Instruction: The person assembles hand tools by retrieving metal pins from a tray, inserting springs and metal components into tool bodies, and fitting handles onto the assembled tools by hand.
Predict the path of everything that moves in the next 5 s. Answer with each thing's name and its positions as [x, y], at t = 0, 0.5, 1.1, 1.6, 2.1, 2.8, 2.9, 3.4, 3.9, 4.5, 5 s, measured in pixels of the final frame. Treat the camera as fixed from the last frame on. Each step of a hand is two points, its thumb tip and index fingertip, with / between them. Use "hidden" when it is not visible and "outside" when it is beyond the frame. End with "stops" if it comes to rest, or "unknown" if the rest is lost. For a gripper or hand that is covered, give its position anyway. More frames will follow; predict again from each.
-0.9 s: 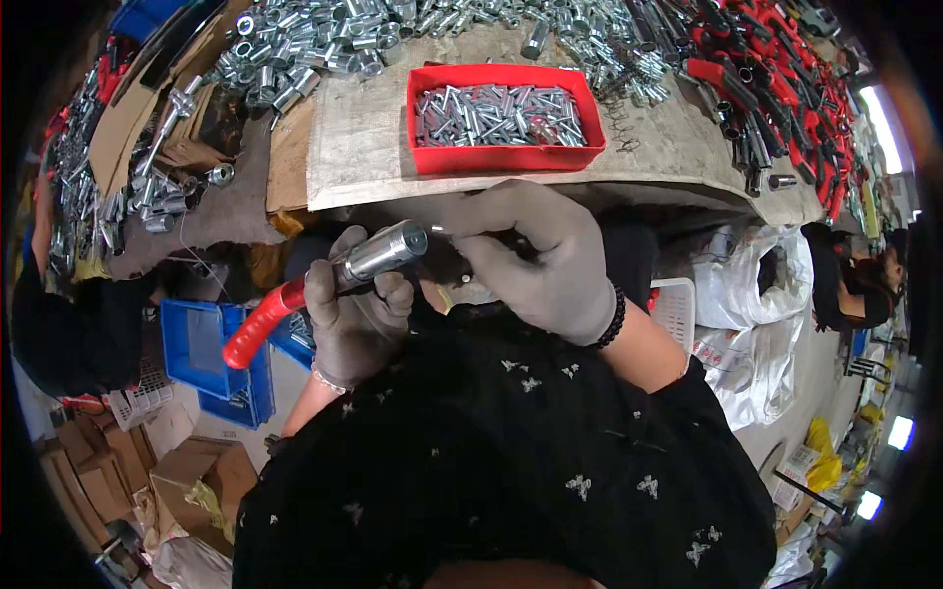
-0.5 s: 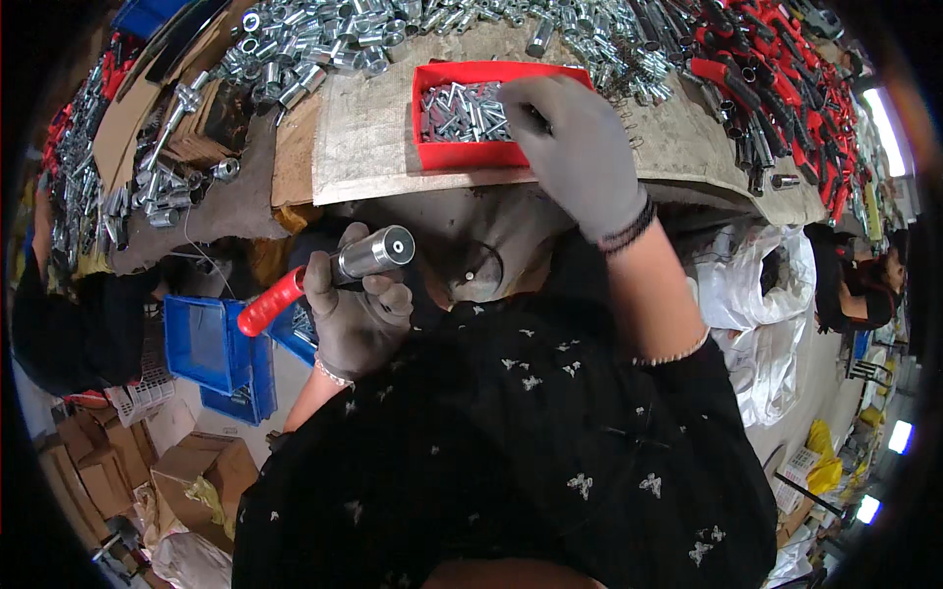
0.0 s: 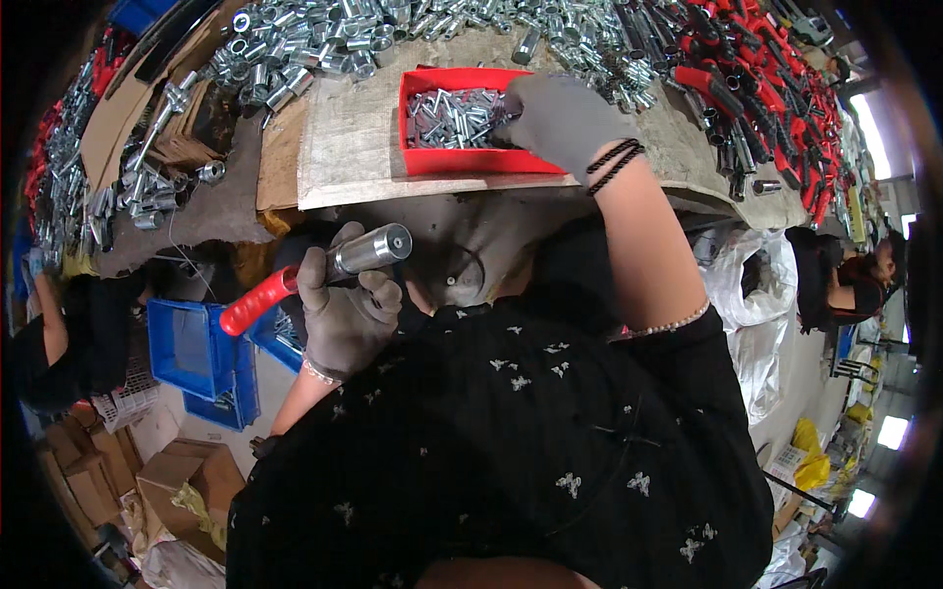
chrome wrench body with bent red handle: [312, 271] [309, 272] [327, 266] [324, 278] [319, 282] [314, 285] [311, 285] [315, 289] [330, 278] [343, 287] [482, 248]
chrome swivel drive head: hidden [539, 92] [520, 292] [514, 284] [478, 255] [454, 272] [460, 276] [448, 263] [474, 258] [483, 278] [457, 278]
left hand: [302, 253]/[344, 226] [305, 247]/[345, 223] [339, 249]/[383, 235] [346, 264]/[389, 253] [322, 259]/[362, 243] [325, 268]/[370, 251] [329, 268]/[372, 247] [345, 269]/[382, 247] [392, 268]/[405, 247] [429, 288]/[420, 272] [455, 267]/[449, 243]
right hand: [508, 131]/[521, 110] [536, 106]/[541, 80] [468, 273]/[434, 234] [461, 283]/[424, 262] [472, 189]/[454, 187] [450, 272]/[432, 231] [455, 286]/[441, 232] [465, 274]/[450, 225] [493, 267]/[496, 209] [500, 265]/[500, 217] [534, 256]/[519, 247]

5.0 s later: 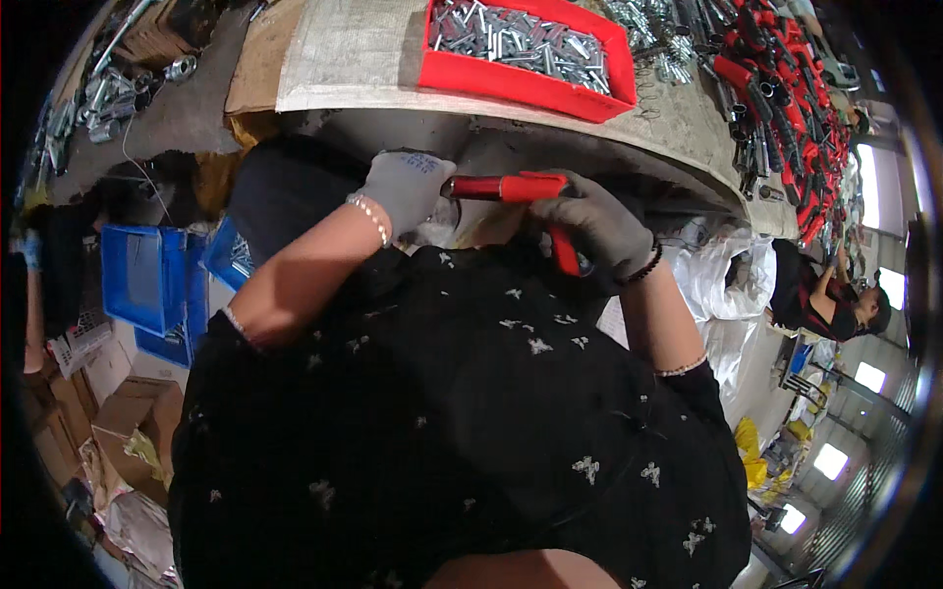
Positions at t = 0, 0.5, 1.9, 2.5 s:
chrome swivel drive head: [445, 215] [421, 213] [421, 213] hidden
left hand: [442, 203]/[438, 176] [420, 167]/[417, 140] [415, 157]/[418, 141] [446, 247]/[438, 226]
right hand: [543, 206]/[524, 192] [507, 199]/[496, 200] [503, 186]/[504, 179] [435, 237]/[440, 221]

